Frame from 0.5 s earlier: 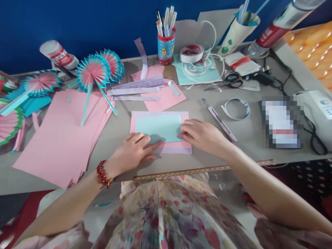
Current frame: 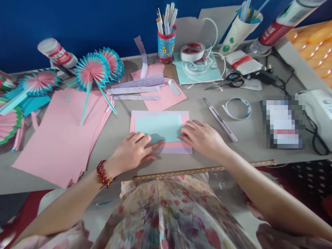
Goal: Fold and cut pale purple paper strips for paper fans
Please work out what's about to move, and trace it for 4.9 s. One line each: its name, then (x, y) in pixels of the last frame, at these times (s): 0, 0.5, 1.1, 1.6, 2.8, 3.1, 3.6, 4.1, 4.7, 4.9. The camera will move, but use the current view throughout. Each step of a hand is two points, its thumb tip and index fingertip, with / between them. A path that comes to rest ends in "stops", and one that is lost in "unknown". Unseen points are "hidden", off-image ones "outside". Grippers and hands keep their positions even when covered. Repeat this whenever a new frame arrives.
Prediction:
light blue paper sheet: (158, 129) (158, 128) (159, 129) (159, 128) (146, 131) (145, 133) (152, 132) (157, 132) stops
left hand: (155, 156)/(162, 141) (156, 158)/(163, 141) (157, 161)/(163, 142) (161, 165)/(162, 142) (150, 157)/(152, 141) (136, 142)/(142, 133) (154, 146)/(155, 145) (144, 146)/(145, 147) (140, 138)/(140, 141) (140, 138)/(140, 141)
right hand: (180, 136)/(184, 136) (182, 136)/(184, 135) (197, 152)/(187, 141) (174, 156)/(169, 138) (164, 145)/(155, 141) (170, 162)/(156, 156) (168, 148)/(165, 147) (168, 142)/(170, 145) (158, 135)/(161, 136) (157, 135)/(160, 136)

